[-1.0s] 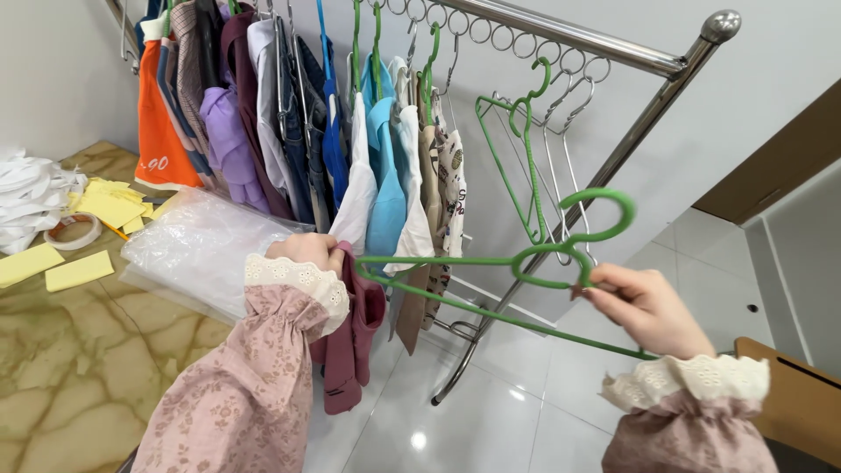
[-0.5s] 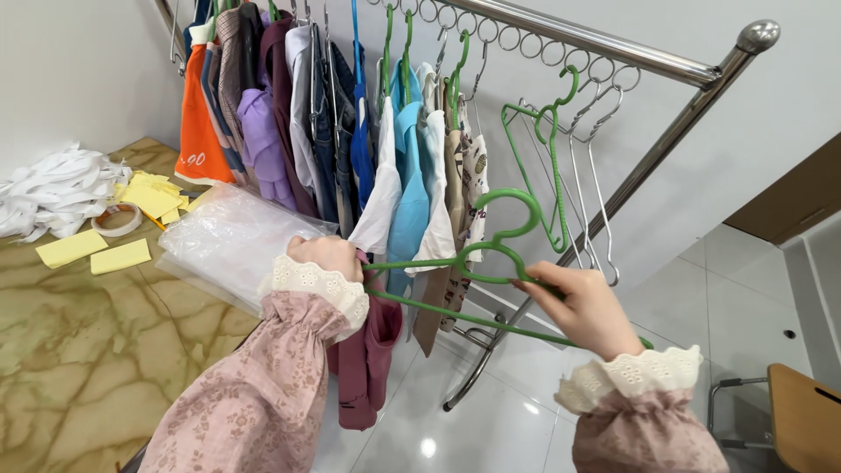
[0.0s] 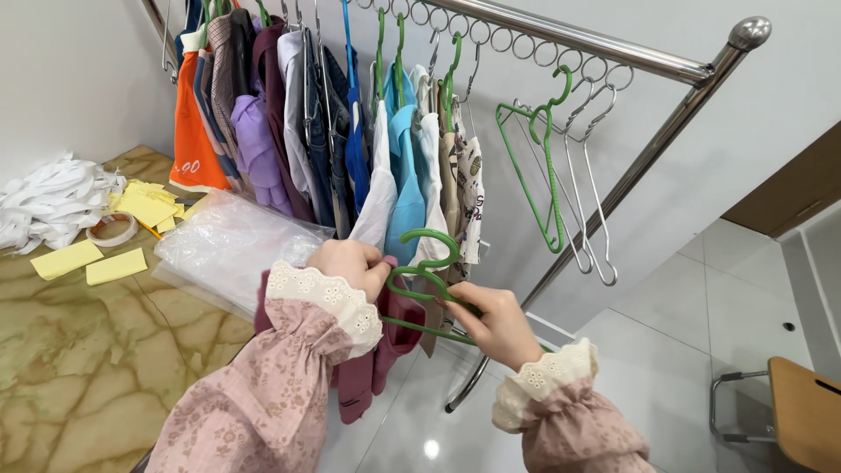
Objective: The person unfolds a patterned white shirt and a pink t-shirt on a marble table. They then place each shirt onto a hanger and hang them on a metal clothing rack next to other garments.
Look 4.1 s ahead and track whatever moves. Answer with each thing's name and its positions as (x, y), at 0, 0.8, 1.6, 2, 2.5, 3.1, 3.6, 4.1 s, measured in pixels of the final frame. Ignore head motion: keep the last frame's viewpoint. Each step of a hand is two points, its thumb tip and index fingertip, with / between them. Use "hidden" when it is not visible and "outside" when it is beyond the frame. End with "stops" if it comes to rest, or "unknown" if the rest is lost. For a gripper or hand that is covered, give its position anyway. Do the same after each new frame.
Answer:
pink t-shirt: (374, 344) (358, 340) (338, 349) (326, 356) (348, 349) (393, 343) (395, 357) (397, 368)
green plastic hanger: (418, 297) (416, 280) (382, 282) (314, 290) (322, 308) (388, 303) (395, 308) (410, 297)
left hand: (385, 268)/(383, 276) (375, 280)/(373, 255) (356, 292)/(357, 276) (290, 306)/(295, 292) (299, 320)/(305, 310) (362, 316)/(368, 309) (366, 313)/(371, 310) (330, 313)/(332, 287)
right hand: (450, 301)/(444, 300) (455, 276)/(449, 270) (379, 313)/(387, 312) (442, 289)/(439, 296) (473, 260)/(469, 271) (427, 296)/(435, 308) (446, 299)/(446, 289) (469, 300)/(475, 308)

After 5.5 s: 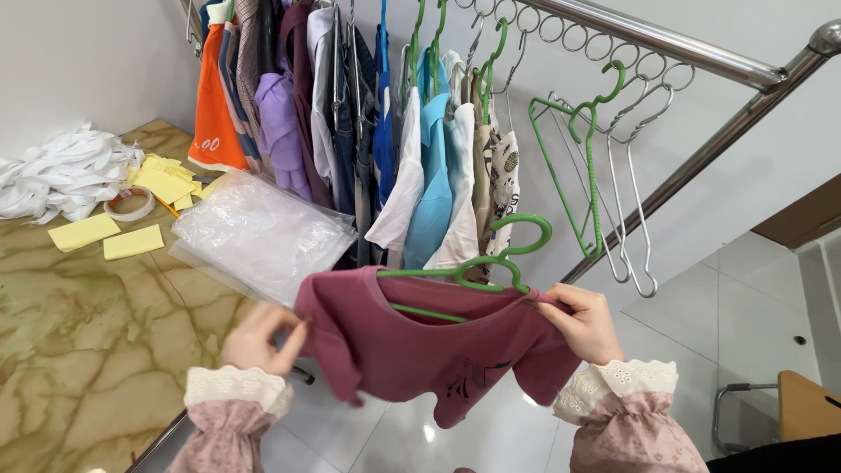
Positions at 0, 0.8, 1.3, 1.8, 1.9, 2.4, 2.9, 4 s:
pink t-shirt: (434, 355) (486, 395) (607, 455) (572, 332) (558, 305) (517, 225) (502, 258) hidden
green plastic hanger: (484, 289) (545, 358) (652, 400) (586, 251) (580, 218) (545, 113) (525, 119) hidden
left hand: (306, 324)/(297, 328) (430, 324)/(418, 326) (494, 304)/(486, 290) (475, 295)/(469, 288) (470, 294)/(463, 287) (443, 291)/(437, 283) (423, 290)/(416, 284) (149, 446)/(119, 449)
right hand: (538, 302)/(542, 315) (586, 382)/(615, 399) (693, 445)/outside (596, 290)/(600, 311) (587, 251)/(593, 276) (556, 132)/(554, 154) (534, 131)/(533, 148) (179, 375)/(174, 347)

